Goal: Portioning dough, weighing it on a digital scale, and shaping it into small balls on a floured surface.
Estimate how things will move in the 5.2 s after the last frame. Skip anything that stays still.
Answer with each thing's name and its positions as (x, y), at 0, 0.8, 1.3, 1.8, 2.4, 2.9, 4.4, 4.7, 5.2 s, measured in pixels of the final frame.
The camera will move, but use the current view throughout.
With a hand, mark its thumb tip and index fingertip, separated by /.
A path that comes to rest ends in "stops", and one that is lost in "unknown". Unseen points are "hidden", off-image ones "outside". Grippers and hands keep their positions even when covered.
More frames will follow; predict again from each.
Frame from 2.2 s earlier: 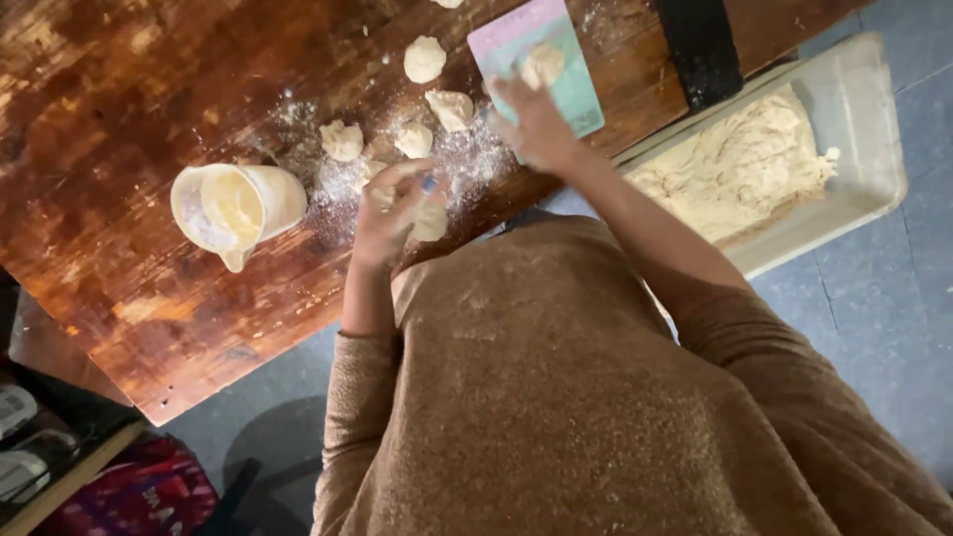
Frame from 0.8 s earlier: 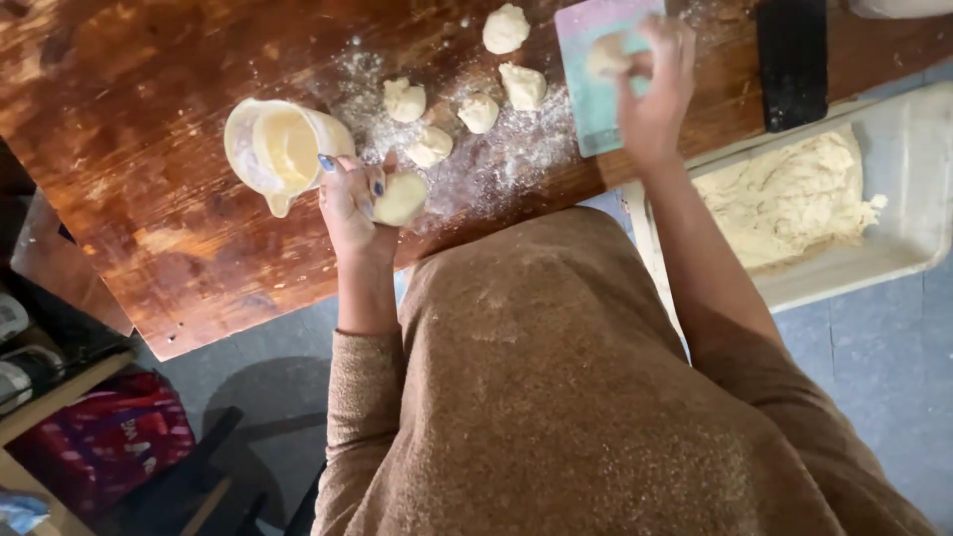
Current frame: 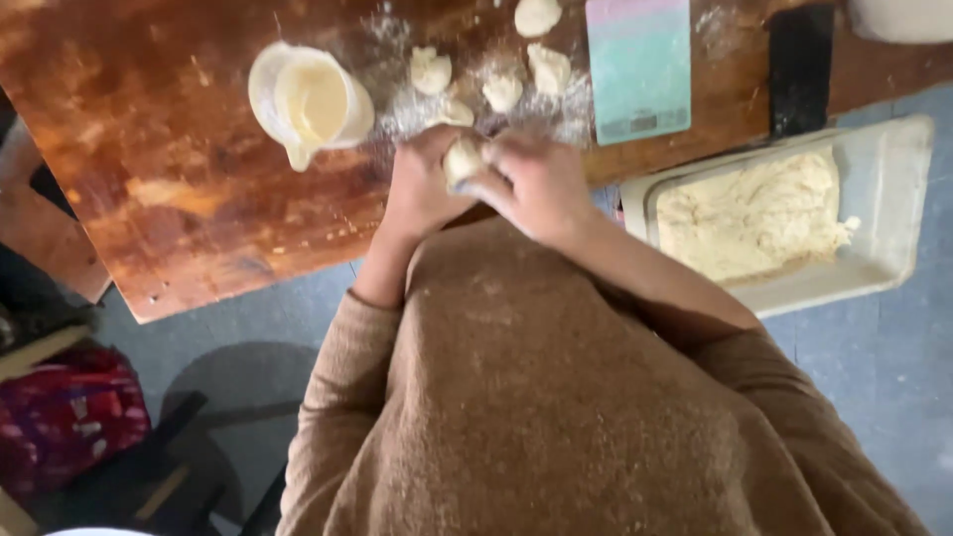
small dough ball: (463, 158) (514, 174) (540, 182) (545, 196) (652, 91) (664, 83) (464, 177) hidden hidden
small dough portion: hidden hidden hidden hidden (438, 192) (459, 191) (415, 212) (485, 185) (514, 189)
left hand: (496, 193)/(479, 144) (538, 207)/(525, 162) (551, 188)/(541, 169) (515, 187)/(501, 182) (490, 197)/(485, 151) (467, 163)/(437, 124) (302, 192)/(414, 123) (489, 179)/(514, 110) (514, 168)/(554, 101)
right hand: (468, 175)/(485, 144) (558, 130)/(499, 130) (616, 117)/(542, 99) (509, 237)/(492, 168) (563, 129)/(577, 90) (473, 186)/(455, 174) (469, 193)/(457, 152) (495, 155)/(459, 151) (545, 146)/(504, 138)

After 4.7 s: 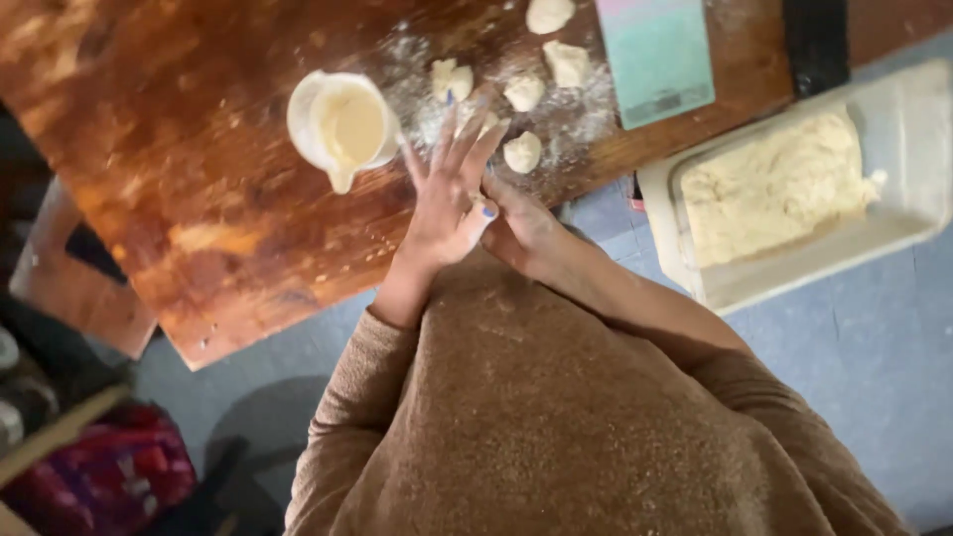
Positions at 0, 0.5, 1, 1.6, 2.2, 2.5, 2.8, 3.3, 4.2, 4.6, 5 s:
small dough portion: (478, 201) (502, 204) (507, 212) (535, 199) (627, 106) (568, 132) stops
left hand: (478, 200)/(498, 126) (504, 184)/(539, 112) (521, 233)/(513, 94) (559, 234)/(561, 143) (342, 170)/(385, 168) (381, 166)/(416, 167) (458, 159)/(484, 173) (623, 262)/(624, 259) (618, 298)/(613, 302) (605, 303)/(598, 309) (627, 298)/(620, 304)
right hand: (485, 171)/(450, 169) (533, 157)/(493, 152) (548, 167)/(504, 177) (540, 206)/(532, 202) (626, 100)/(647, 72) (713, 113)/(724, 104) (722, 280)/(707, 274) (691, 344)/(675, 346) (667, 253)/(666, 252) (694, 232)/(714, 229) (669, 237)/(679, 231)

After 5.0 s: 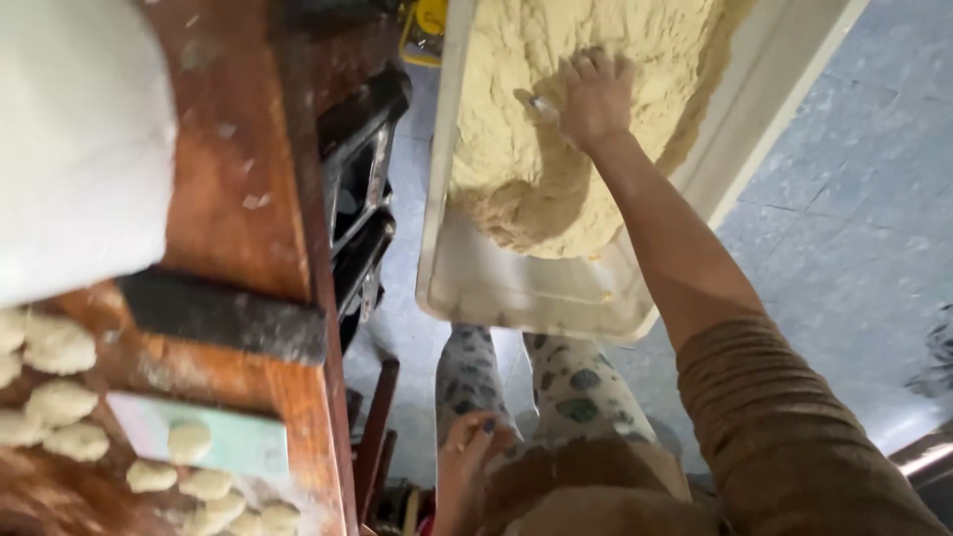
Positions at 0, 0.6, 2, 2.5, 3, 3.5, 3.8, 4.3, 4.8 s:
large handful of dough: hidden hidden (530, 346) (534, 339) (554, 357) (554, 325) (535, 344) (545, 314) hidden
left hand: (486, 426)/(495, 416) (499, 463)/(503, 454) (502, 352)/(502, 332) (503, 380)/(479, 328) (529, 372)/(507, 314) (501, 344)/(495, 300) (524, 353)/(522, 317) (492, 344)/(444, 296) (451, 333)/(439, 306)
right hand: (551, 89)/(564, 42) (564, 16)/outside (567, 341)/(561, 317) (551, 341)/(552, 311) (608, 337)/(563, 309) (637, 304)/(583, 288) (555, 379)/(551, 321) (527, 347)/(541, 283) (544, 263)/(552, 251)

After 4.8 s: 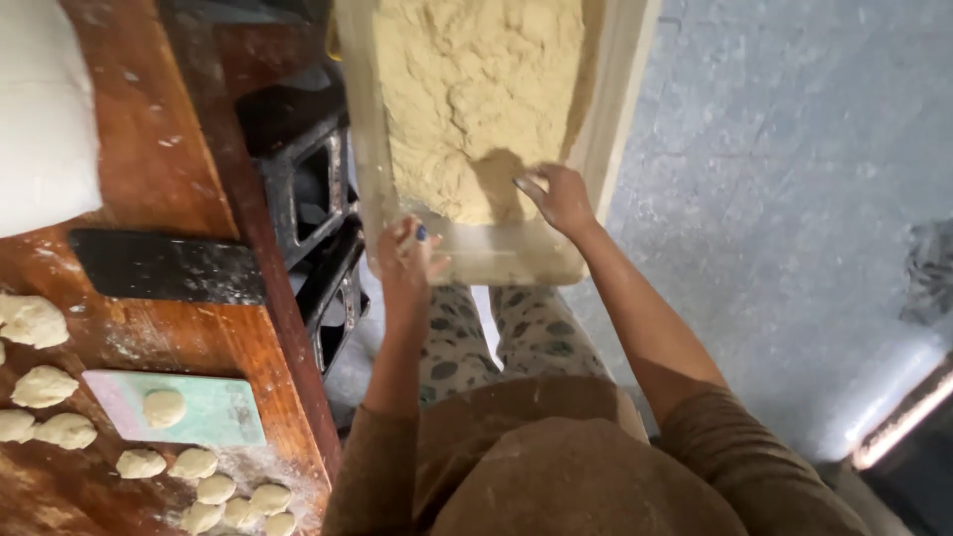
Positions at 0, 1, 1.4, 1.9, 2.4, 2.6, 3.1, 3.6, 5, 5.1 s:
small dough scrap: hidden hidden hidden (434, 185) (414, 219) (421, 231) (425, 230) (375, 268) outside outside
left hand: (420, 233)/(411, 215) (455, 227)/(454, 220) (457, 231)/(459, 229) (440, 224)/(418, 191) (428, 234)/(416, 211) (430, 244)/(423, 224) (413, 248)/(421, 225) (394, 264)/(388, 244) outside outside
right hand: (518, 173)/(529, 165) outside unknown

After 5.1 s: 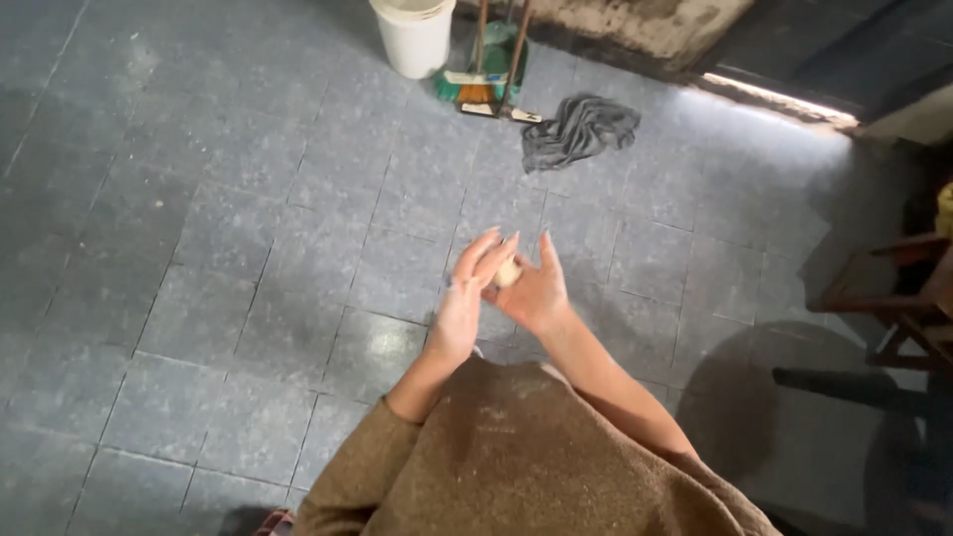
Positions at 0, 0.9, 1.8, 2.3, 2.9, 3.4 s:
small dough scrap: (506, 271) (543, 19) hidden hidden hidden hidden
left hand: (444, 272)/(489, 230) (506, 125)/(477, 73) (588, 286)/(557, 291) (682, 382)/(674, 401) (665, 350)/(654, 356) (656, 409)/(658, 420)
right hand: (554, 237)/(495, 239) outside (591, 235)/(562, 237) (479, 299)/(422, 303) (440, 345)/(425, 361) unknown

